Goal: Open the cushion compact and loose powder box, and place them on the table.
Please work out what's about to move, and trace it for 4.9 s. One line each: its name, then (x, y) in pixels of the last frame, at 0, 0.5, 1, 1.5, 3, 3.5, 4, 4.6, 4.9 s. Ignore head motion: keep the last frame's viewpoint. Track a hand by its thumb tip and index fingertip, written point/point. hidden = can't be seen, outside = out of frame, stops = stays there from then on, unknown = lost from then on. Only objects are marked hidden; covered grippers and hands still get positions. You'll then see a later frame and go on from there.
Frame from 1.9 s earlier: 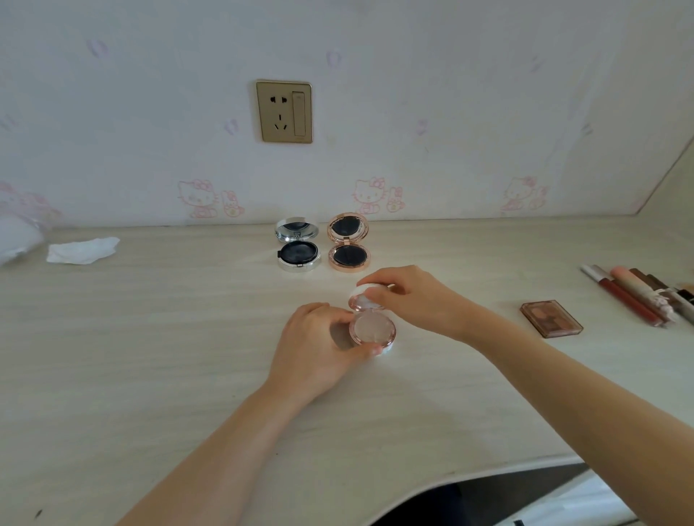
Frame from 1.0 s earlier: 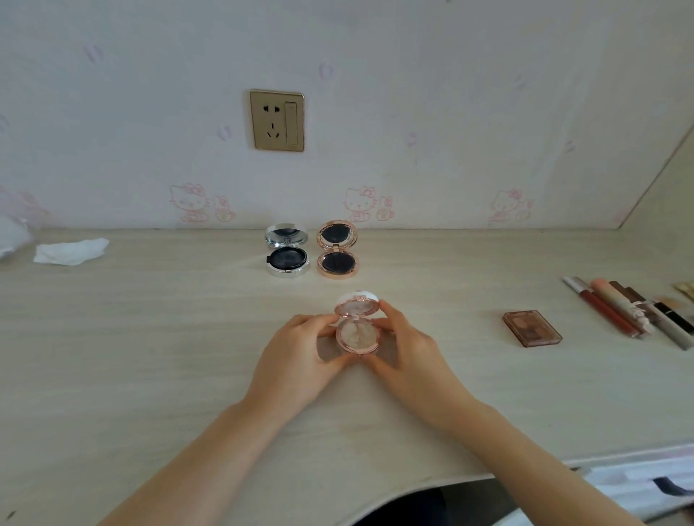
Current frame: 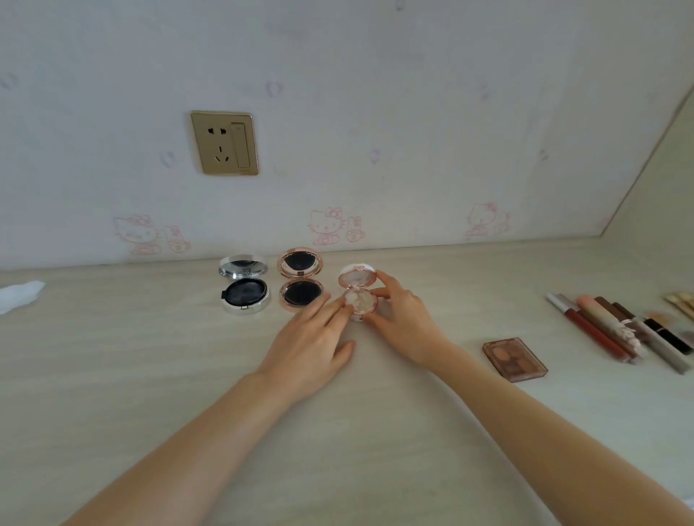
small white and pink round compact: (360, 300) (354, 286) stops
brown four-color eyeshadow palette: (515, 359) (515, 359) (515, 359) hidden (472, 345) (364, 359) (312, 367) (306, 372) (305, 378)
left hand: (354, 339)/(346, 307) (347, 320)/(338, 300) (346, 316)/(343, 285) (377, 332)/(381, 319) (464, 348)/(450, 332) (353, 352)/(360, 351) (293, 354)/(320, 353) (279, 350)/(325, 360) (280, 351)/(329, 364)
right hand: (360, 312)/(372, 270) (356, 296)/(367, 258) (353, 293)/(367, 255) (435, 314)/(429, 284) (494, 341)/(493, 320) (385, 363)/(382, 348) (309, 400)/(327, 319) (302, 411)/(298, 345) (320, 369)/(304, 341)

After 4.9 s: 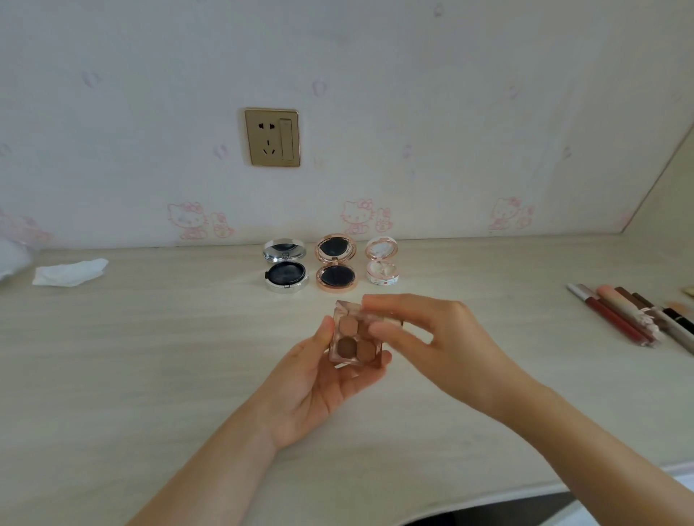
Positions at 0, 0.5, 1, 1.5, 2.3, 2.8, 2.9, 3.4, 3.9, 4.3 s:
brown four-color eyeshadow palette: (356, 338) (351, 334) (359, 344) (346, 372) (347, 374) (347, 375) (347, 374) (323, 349) (286, 316) (286, 312)
left hand: (333, 316)/(374, 329) (330, 312)/(373, 323) (332, 324)/(349, 335) (331, 391)/(334, 366) (331, 390)/(336, 370) (330, 391)/(335, 371) (330, 392)/(335, 370) (307, 368)/(314, 351) (269, 334)/(277, 320) (268, 328)/(277, 314)
right hand: (374, 327)/(359, 304) (386, 308)/(368, 289) (385, 304)/(375, 298) (370, 331)/(359, 327) (368, 323)/(354, 324) (365, 378)/(368, 337) (359, 391)/(365, 345) (339, 357)/(332, 324) (300, 322)/(298, 295) (299, 319)/(297, 298)

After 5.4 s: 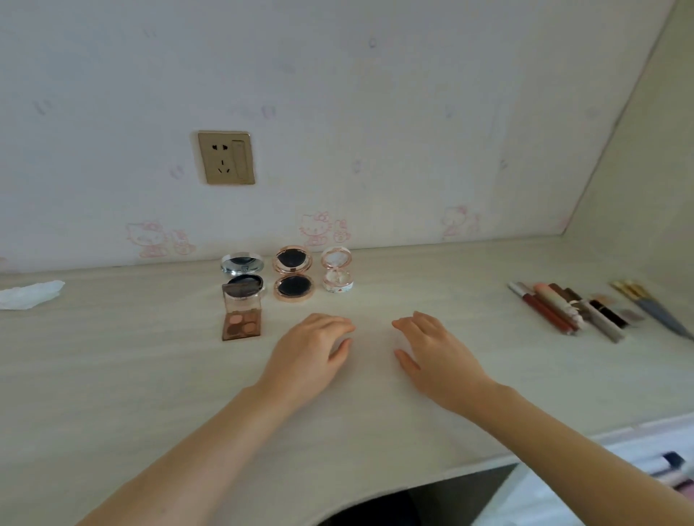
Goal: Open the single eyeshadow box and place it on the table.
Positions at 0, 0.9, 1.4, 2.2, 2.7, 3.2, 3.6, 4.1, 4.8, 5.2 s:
orange single eyeshadow in clear case: (602, 299) (602, 299) (609, 292) (622, 278) (572, 278) (445, 317) (360, 342) (338, 344) stops
left hand: (348, 338)/(354, 325) (591, 297)/(591, 291) (594, 291)/(581, 289) (619, 276)/(621, 267) (579, 268)/(572, 263) (440, 307)/(447, 303) (351, 329)/(370, 336) (323, 330)/(348, 340) stops
right hand: (396, 343)/(392, 312) (635, 317)/(632, 304) (611, 295)/(626, 317) (633, 283)/(633, 286) (594, 279)/(585, 280) (462, 325)/(451, 327) (373, 347)/(364, 354) (331, 357)/(339, 315) (334, 358)/(326, 321) (353, 317)/(334, 314)

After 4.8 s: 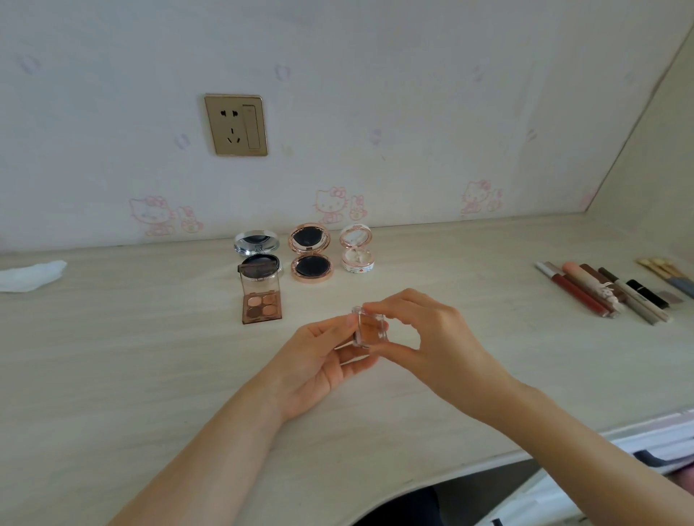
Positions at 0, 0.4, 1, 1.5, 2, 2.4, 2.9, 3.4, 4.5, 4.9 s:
orange single eyeshadow in clear case: (370, 330) (371, 332) (357, 333) (337, 359) (337, 359) (337, 358) (336, 358) (331, 341) (328, 300) (318, 301)
left hand: (357, 315)/(381, 322) (356, 317)/(384, 322) (345, 320)/(342, 306) (325, 376)/(328, 357) (325, 375)/(327, 358) (325, 374)/(328, 358) (322, 375)/(327, 357) (319, 350)/(321, 349) (322, 306)/(317, 305) (381, 316)/(383, 313)
right hand: (370, 343)/(360, 304) (391, 300)/(370, 297) (369, 294)/(359, 298) (346, 321)/(332, 322) (349, 342)/(333, 334) (344, 322)/(333, 325) (349, 346)/(352, 303) (340, 344)/(342, 303) (335, 306)/(336, 283) (428, 309)/(425, 282)

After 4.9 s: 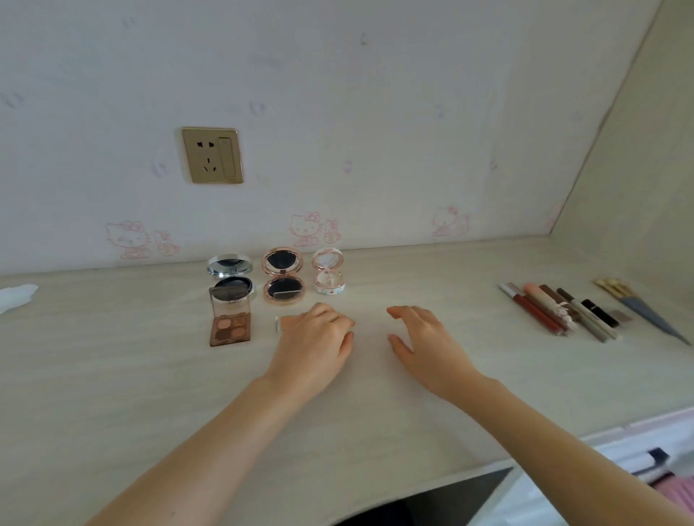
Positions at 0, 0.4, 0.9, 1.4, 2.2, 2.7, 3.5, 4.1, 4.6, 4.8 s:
mauve single eyeshadow in clear case: (619, 316) (619, 316) (619, 316) (629, 310) (645, 299) (554, 284) (321, 345) (302, 349) stops
left hand: (346, 337)/(348, 334) (490, 339)/(486, 330) (593, 317)/(583, 316) (625, 306)/(603, 301) (657, 294)/(662, 288) (541, 272)/(546, 277) (305, 338)/(326, 337) (285, 341)/(309, 339) (287, 349)/(307, 346) (286, 350)/(307, 345)
right hand: (391, 330)/(389, 303) (530, 348)/(526, 322) (639, 332)/(636, 313) (626, 308)/(640, 323) (661, 308)/(663, 306) (576, 285)/(568, 279) (333, 334)/(326, 329) (286, 376)/(287, 329) (295, 370)/(288, 332) (305, 352)/(292, 333)

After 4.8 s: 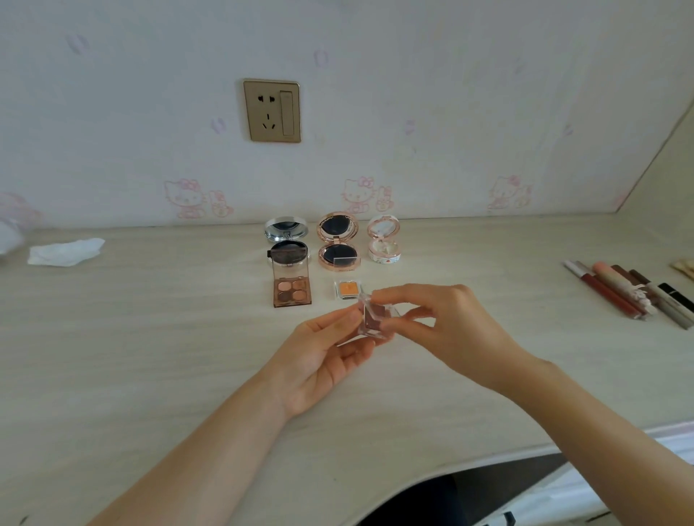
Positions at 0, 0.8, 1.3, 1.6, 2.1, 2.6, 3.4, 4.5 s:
mauve single eyeshadow in clear case: (377, 318) (399, 346) (402, 351) (401, 351) (402, 351) (402, 352) (405, 318) (404, 286)
left hand: (363, 315)/(383, 311) (380, 349)/(382, 333) (392, 365)/(391, 360) (392, 365)/(391, 359) (392, 365)/(392, 358) (391, 364)/(392, 357) (395, 323)/(391, 325) (392, 292)/(397, 289)
right hand: (382, 318)/(369, 297) (416, 321)/(398, 320) (405, 323)/(387, 321) (406, 318)/(387, 316) (405, 323)/(387, 306) (414, 317)/(405, 292) (415, 322)/(418, 282) (427, 293)/(420, 273)

